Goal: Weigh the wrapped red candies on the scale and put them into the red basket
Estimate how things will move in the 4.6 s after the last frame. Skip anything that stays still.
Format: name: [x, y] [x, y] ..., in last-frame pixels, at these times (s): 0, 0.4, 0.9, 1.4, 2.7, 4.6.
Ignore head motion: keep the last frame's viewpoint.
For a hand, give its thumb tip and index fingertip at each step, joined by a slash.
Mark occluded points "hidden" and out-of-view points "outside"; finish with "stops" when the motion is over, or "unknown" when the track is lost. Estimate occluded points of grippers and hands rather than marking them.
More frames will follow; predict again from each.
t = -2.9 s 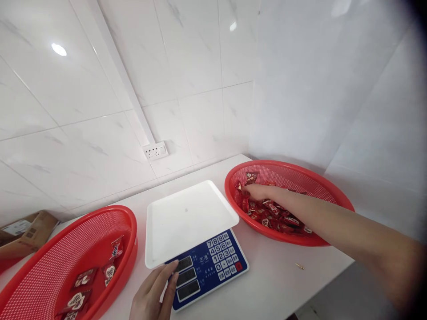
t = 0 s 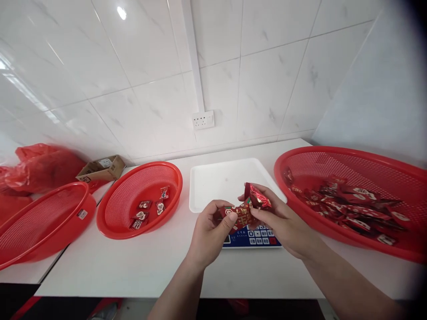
dark red candy packet with gold lettering: [235, 216] [245, 216] [242, 220] [220, 205] [242, 220] [213, 189]
small bright red candy packet: [257, 196] [265, 196] [260, 196] [263, 194] [256, 198] [234, 187]
left hand: [236, 212]/[234, 209] [239, 217]/[230, 205] [247, 220]/[249, 209] [223, 207]/[218, 200] [225, 208]/[221, 217] [222, 213]/[222, 200]
right hand: [249, 205]/[241, 188] [254, 199]/[251, 183] [250, 203]/[245, 182] [262, 195]/[249, 193] [254, 206]/[258, 194] [318, 200]/[321, 205]

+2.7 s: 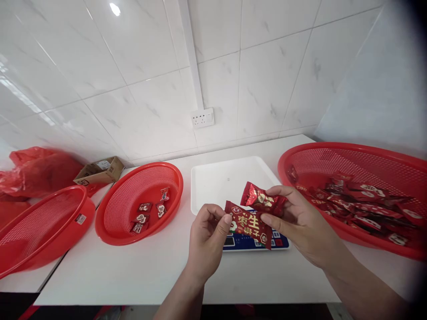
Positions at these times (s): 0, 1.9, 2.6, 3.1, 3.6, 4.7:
dark red candy packet with gold lettering: [248, 224] [214, 189] stops
small bright red candy packet: [262, 199] [237, 187] stops
left hand: [229, 213]/[225, 222] [226, 215]/[225, 201] [230, 219]/[230, 205] [230, 220]/[231, 205] [222, 219]/[222, 201] [224, 227]/[225, 213]
right hand: [261, 210]/[264, 195] [325, 198]/[328, 204] [322, 179]/[320, 183] [309, 168]/[305, 172] [245, 183]/[240, 178] [284, 191]/[273, 183]

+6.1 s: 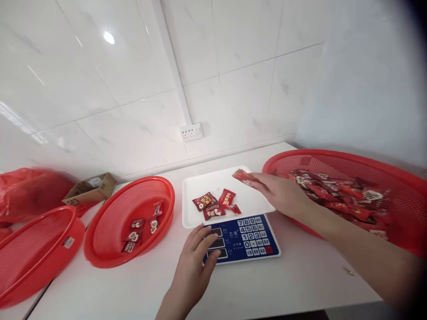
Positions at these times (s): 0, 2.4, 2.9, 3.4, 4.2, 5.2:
long light red candy packet: [244, 177] [221, 186] stops
dark red candy packet with gold lettering: hidden hidden [340, 206] [311, 199] [233, 226] [237, 217]
large red packet with white label: hidden hidden hidden [337, 210] [273, 265] [276, 268]
right hand: [252, 183]/[244, 177] [348, 186]/[352, 192] [338, 209]/[318, 190] [314, 182]/[320, 194] [243, 234]/[245, 241] [245, 237]/[249, 245]

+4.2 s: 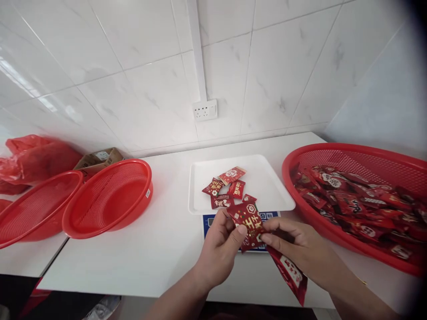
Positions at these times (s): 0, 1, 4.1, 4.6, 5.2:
dark red candy packet with gold lettering: [213, 187] [213, 187] [213, 187] [202, 182] [143, 206]
dark red candy packet with gold lettering: [247, 224] [254, 215] [232, 196] stops
large red packet with white label: [290, 272] [293, 276] hidden hidden [321, 204]
left hand: [246, 224]/[245, 215] [239, 216]/[238, 204] [207, 201]/[207, 188] [201, 189]/[202, 178] [186, 205]/[184, 195]

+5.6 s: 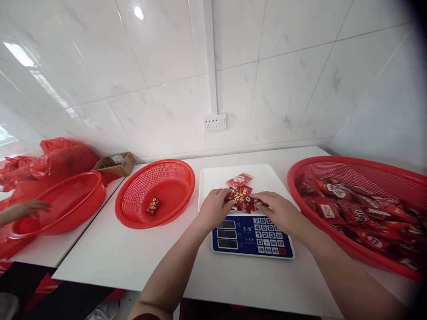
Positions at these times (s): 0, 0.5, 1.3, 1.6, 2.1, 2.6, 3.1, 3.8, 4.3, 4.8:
small bright red candy packet: [246, 191] [246, 191] [246, 191] [246, 191] [246, 191] [246, 195] [152, 191] stops
dark red candy packet with white print: [229, 206] [229, 206] [229, 206] [226, 205] [191, 180] [157, 186] stops
tiny red wrapped candy: [257, 204] [258, 204] [199, 182] hidden hidden hidden hidden hidden hidden hidden
long light red candy packet: [239, 180] [239, 180] [239, 180] [239, 180] [239, 180] [239, 180] [239, 180] [227, 180] [208, 174] [171, 197]
dark red candy packet with gold lettering: [239, 198] [222, 187] [180, 200] stops
left hand: [233, 200]/[235, 192] [213, 184]/[215, 179] [179, 213]/[180, 207] [178, 213]/[180, 207] [179, 213]/[179, 207] [180, 211]/[181, 206] [181, 214]/[182, 209] stops
right hand: [259, 204]/[247, 197] [259, 204]/[249, 197] [204, 188]/[195, 176] [224, 204]/[214, 195] [198, 180]/[198, 163] [245, 199]/[239, 195] [208, 190]/[204, 171] [230, 185]/[231, 179] [207, 179]/[206, 172] [249, 204]/[242, 191]

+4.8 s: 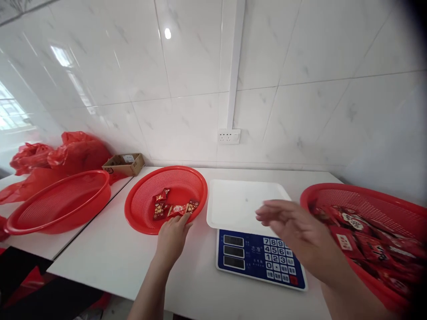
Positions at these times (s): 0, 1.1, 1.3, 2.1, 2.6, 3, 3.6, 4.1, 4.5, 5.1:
dark red candy packet with gold lettering: [191, 207] [188, 198] stops
red and pale yellow packet: hidden hidden hidden [370, 200] [281, 214] [263, 211] [268, 208] [262, 212] [247, 199] [247, 199]
bunch of red candy packets: hidden hidden hidden hidden [320, 246] [303, 240] [309, 240] [301, 231] [296, 225] [274, 223]
left hand: [188, 222]/[189, 215] [184, 210]/[182, 200] [191, 208]/[188, 201] [254, 228]/[254, 224] [279, 211]/[277, 211] [248, 200]/[253, 205] [258, 213]/[251, 203] [230, 206]/[250, 200] [267, 224]/[265, 205] [276, 223]/[262, 206]
right hand: [271, 221]/[262, 206] [389, 258]/[356, 246] [365, 229]/[350, 225] [367, 198]/[362, 194] [287, 217]/[273, 203] [272, 216]/[268, 213] [277, 211]/[266, 209] [280, 208]/[265, 208] [290, 197]/[286, 195] [284, 219]/[277, 222]

